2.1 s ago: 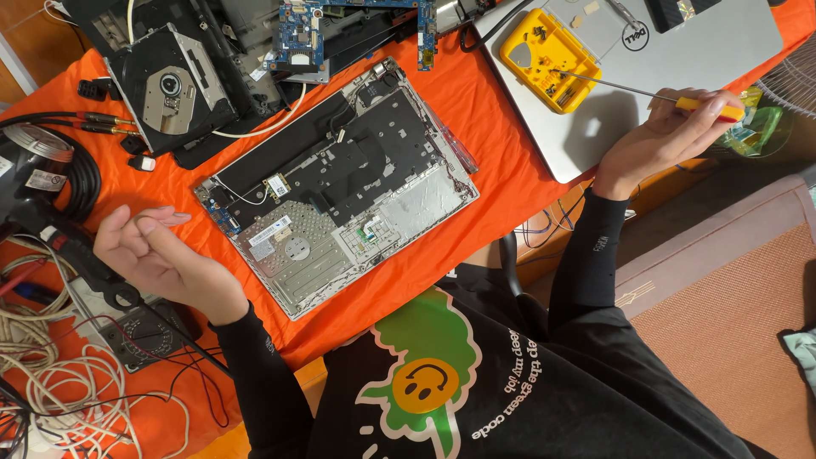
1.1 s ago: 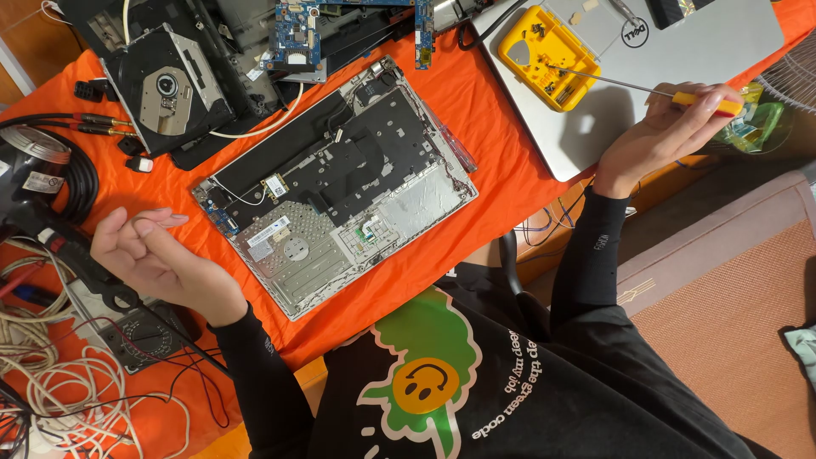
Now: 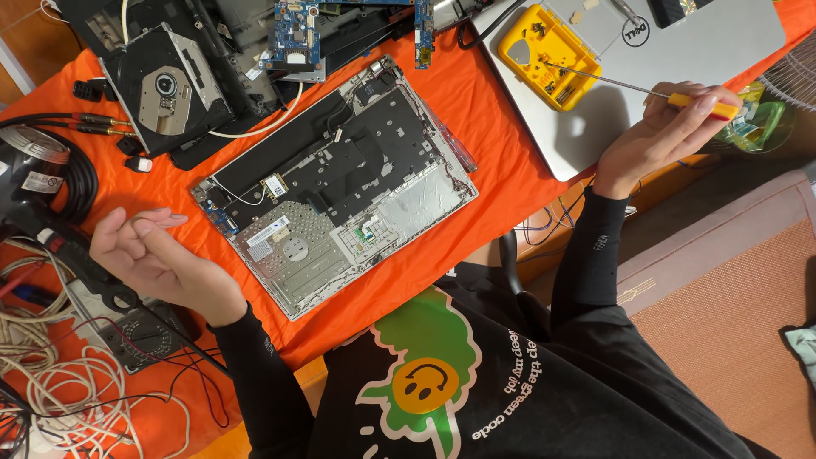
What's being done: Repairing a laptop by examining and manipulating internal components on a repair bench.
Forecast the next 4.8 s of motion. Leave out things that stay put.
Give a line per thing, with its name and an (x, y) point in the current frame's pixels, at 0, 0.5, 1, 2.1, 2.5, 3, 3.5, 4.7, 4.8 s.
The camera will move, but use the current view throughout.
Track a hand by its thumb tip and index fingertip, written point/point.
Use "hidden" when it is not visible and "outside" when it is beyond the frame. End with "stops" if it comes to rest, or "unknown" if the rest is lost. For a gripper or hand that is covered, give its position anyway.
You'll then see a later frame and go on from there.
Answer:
yellow and red screwdriver: (666, 97) (654, 115) (629, 133) (655, 125) (655, 123) (655, 119) (666, 93) (334, 100) (307, 124)
left hand: (140, 227)/(128, 215) (144, 227)/(133, 215) (143, 225)/(131, 215) (137, 231)/(127, 221) (140, 233)/(128, 221) (142, 232)/(132, 222) (135, 237)/(116, 225) (268, 246)/(203, 221) (265, 244)/(204, 223)
right hand: (709, 103)/(705, 89) (694, 123)/(682, 121) (651, 142)/(653, 146) (685, 131)/(686, 131) (685, 129)/(690, 127) (685, 124)/(688, 127) (706, 92)/(705, 88) (353, 74)/(358, 67) (310, 102)/(320, 92)

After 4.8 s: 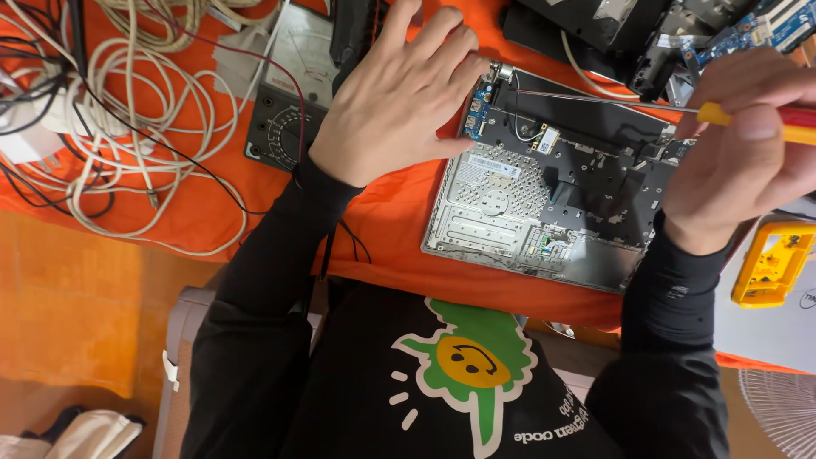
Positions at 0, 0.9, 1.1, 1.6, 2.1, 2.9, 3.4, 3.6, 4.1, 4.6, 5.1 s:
yellow and red screwdriver: (691, 111) (628, 113) (625, 111) (605, 109) (563, 91) (607, 56) hidden hidden hidden hidden hidden
left hand: (467, 135)/(458, 58) (460, 130)/(453, 53) (458, 130)/(451, 51) (460, 124)/(448, 46) (458, 131)/(459, 52) (471, 123)/(468, 27) (476, 126)/(476, 39) (476, 131)/(479, 46) (477, 133)/(477, 45) (479, 124)/(486, 37) (482, 119)/(486, 30)
right hand: (764, 117)/(751, 108) (670, 106)/(687, 93) (662, 108)/(678, 94) (612, 107)/(657, 92) (568, 105)/(592, 65) (607, 97)/(578, 70) (587, 91)/(622, 11) (626, 108)/(695, 23) (609, 141)/(643, 85) (596, 131)/(625, 69) (609, 119)/(633, 63)

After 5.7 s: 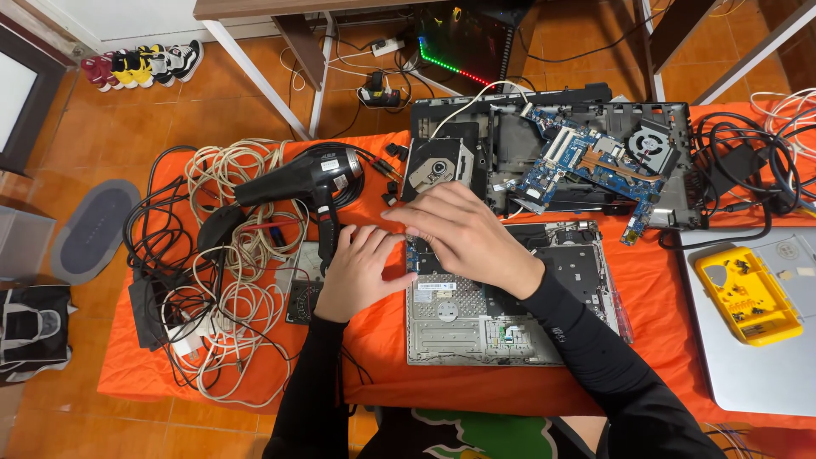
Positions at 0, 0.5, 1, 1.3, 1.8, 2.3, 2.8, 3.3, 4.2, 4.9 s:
yellow and red screwdriver: hidden (420, 221) (411, 227) (411, 224) (409, 220) (458, 195) (671, 280) (655, 324) (631, 316) (605, 312)
left hand: (416, 275)/(399, 237) (417, 276)/(394, 232) (418, 273)/(394, 240) (417, 274)/(391, 240) (417, 273)/(391, 241) (417, 271)/(401, 231) (419, 278)/(406, 239) (416, 289)/(402, 243) (414, 283)/(406, 247) (421, 223)/(423, 211)
right hand: (414, 231)/(391, 213) (410, 235)/(406, 215) (404, 240)/(390, 211) (406, 239)/(393, 211) (402, 237)/(390, 205) (448, 211)/(445, 181) (672, 282)/(704, 293) (674, 342)/(688, 342) (645, 332)/(645, 326) (519, 175)/(519, 173)

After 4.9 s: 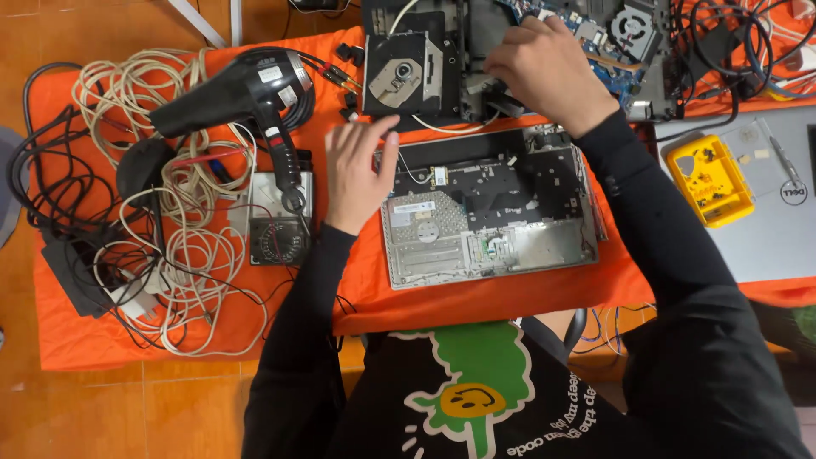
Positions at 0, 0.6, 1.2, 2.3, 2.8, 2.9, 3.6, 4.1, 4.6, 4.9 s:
white flat ribbon cable: hidden hidden hidden hidden (485, 100) (484, 130) (428, 196) (439, 202) (427, 193) (418, 207)
left hand: (394, 136)/(395, 121) (392, 137)/(394, 123) (389, 138)/(392, 124) (391, 149)/(394, 134) (410, 160)/(412, 135) (424, 178)/(425, 147) (420, 202)/(424, 177) (427, 204)/(423, 192) (405, 192)/(401, 185) (398, 218)/(388, 189)
right hand: (500, 68)/(500, 66) (488, 81)/(493, 75) (494, 76)/(494, 74) (482, 92)/(485, 85) (508, 87)/(504, 93) (503, 120)/(499, 126) (439, 224)/(441, 214) (444, 206)/(442, 191) (439, 208)/(437, 189) (433, 210)/(428, 197)

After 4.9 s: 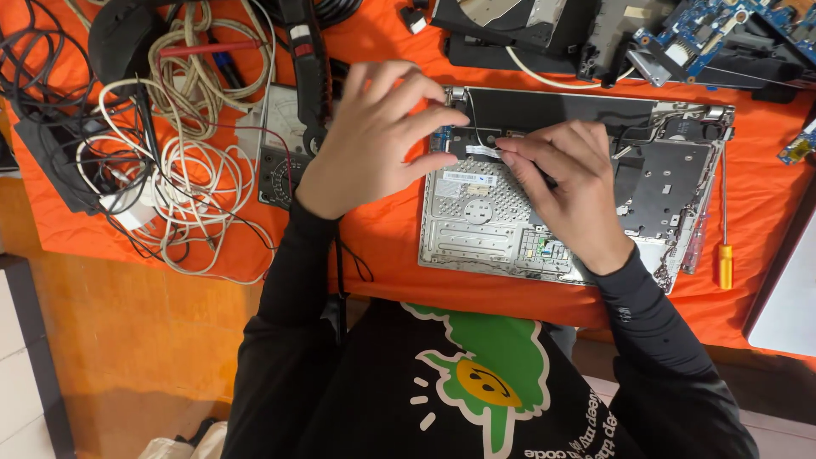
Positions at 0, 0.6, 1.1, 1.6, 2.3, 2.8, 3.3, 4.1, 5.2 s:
white flat ribbon cable: (486, 152) (478, 178) (482, 160) (475, 150) stops
small wireless card with antenna wire: (525, 137) (525, 137) (525, 137) (532, 99) (528, 117) stops
left hand: (456, 162)/(455, 121) (460, 176)/(465, 144) (470, 164)/(459, 157) (444, 142)/(481, 118) (457, 146)/(453, 128) (436, 137)/(446, 120) (436, 132)/(443, 119) (440, 129)/(442, 118) (443, 142)/(436, 119)
right hand: (505, 160)/(505, 142) (497, 190)/(490, 171) (493, 174)/(493, 153) (491, 170)/(491, 151) (495, 165)/(497, 145) (495, 164)/(496, 145) (494, 164)/(494, 143) (490, 162)/(488, 142) (486, 180)/(493, 150)

